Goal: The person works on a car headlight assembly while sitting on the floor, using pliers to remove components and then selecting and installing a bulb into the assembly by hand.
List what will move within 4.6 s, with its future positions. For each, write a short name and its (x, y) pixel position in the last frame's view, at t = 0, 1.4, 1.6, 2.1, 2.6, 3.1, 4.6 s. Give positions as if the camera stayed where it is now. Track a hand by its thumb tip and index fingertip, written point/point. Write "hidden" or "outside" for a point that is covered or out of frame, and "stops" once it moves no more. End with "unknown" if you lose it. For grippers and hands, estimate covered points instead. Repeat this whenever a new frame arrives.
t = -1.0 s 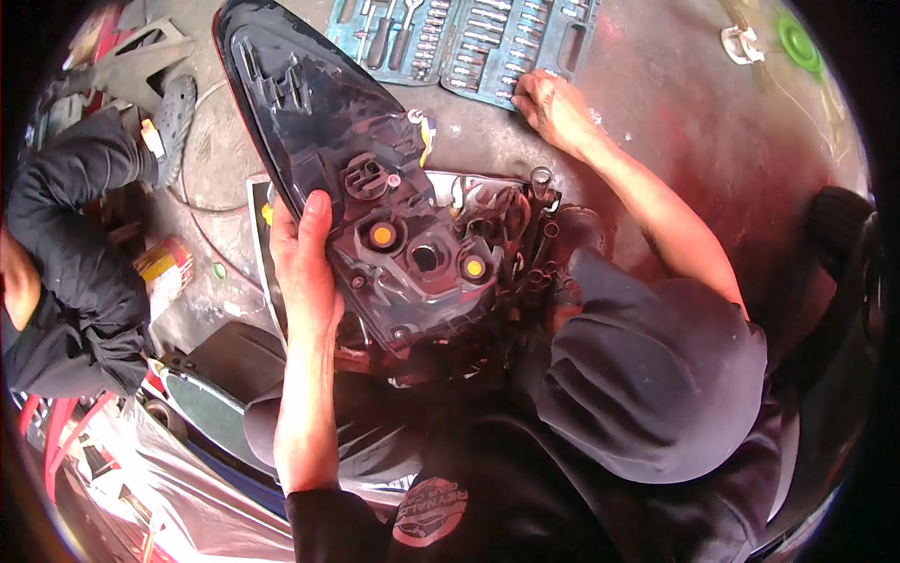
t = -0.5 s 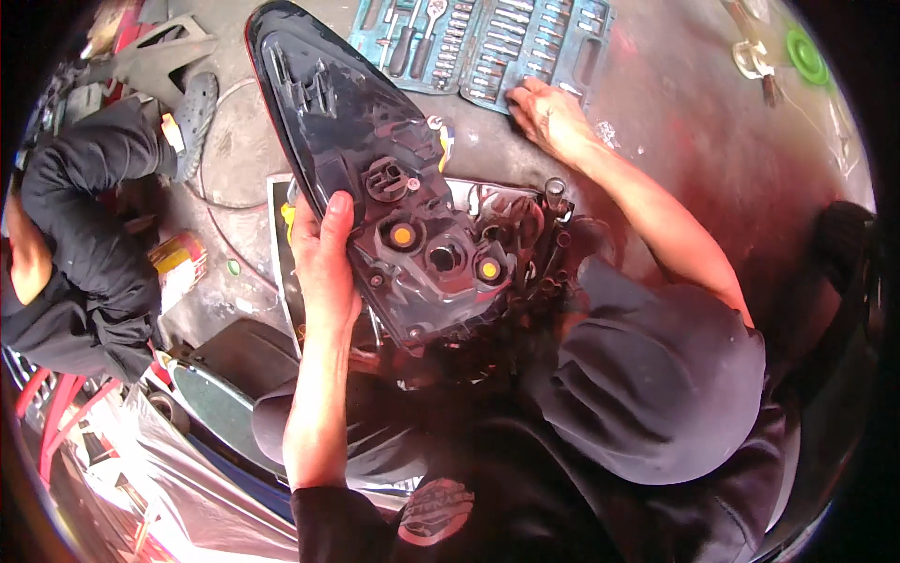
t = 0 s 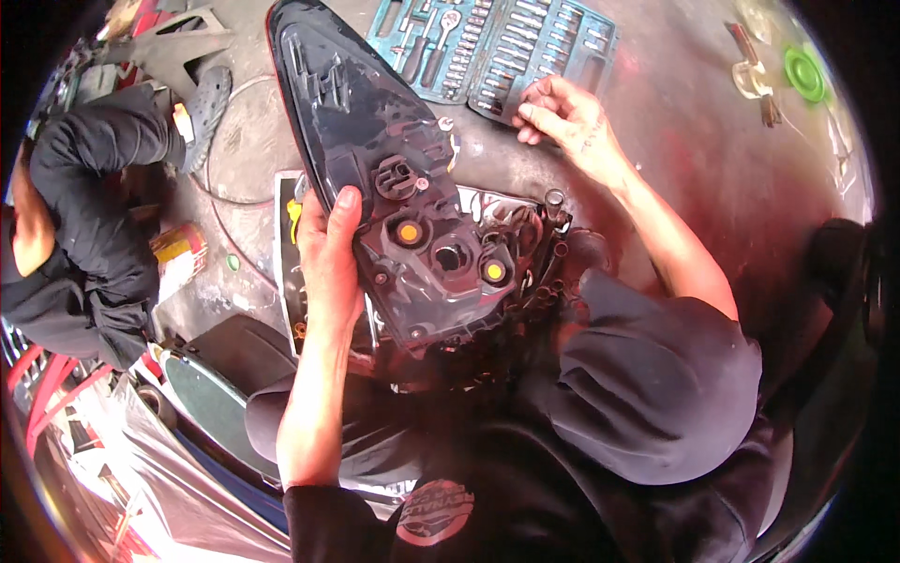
black car headlight assembly: (392, 187) (421, 209) (424, 208) (414, 190) (385, 185) (383, 183) (351, 298)
small metal socket bit: (522, 115) (455, 182) (457, 181) (462, 190) (563, 104) hidden hidden
left hand: (346, 190)/(350, 172) (383, 196)/(367, 176) (390, 196)/(370, 177) (370, 187)/(359, 170) (334, 187)/(333, 174) (336, 192)/(334, 174) (277, 289)/(291, 255)
right hand: (526, 109)/(521, 105) (472, 192)/(469, 172) (469, 189)/(466, 173) (483, 195)/(472, 183) (571, 129)/(564, 118) (534, 123)/(530, 118) (606, 178)/(603, 89)

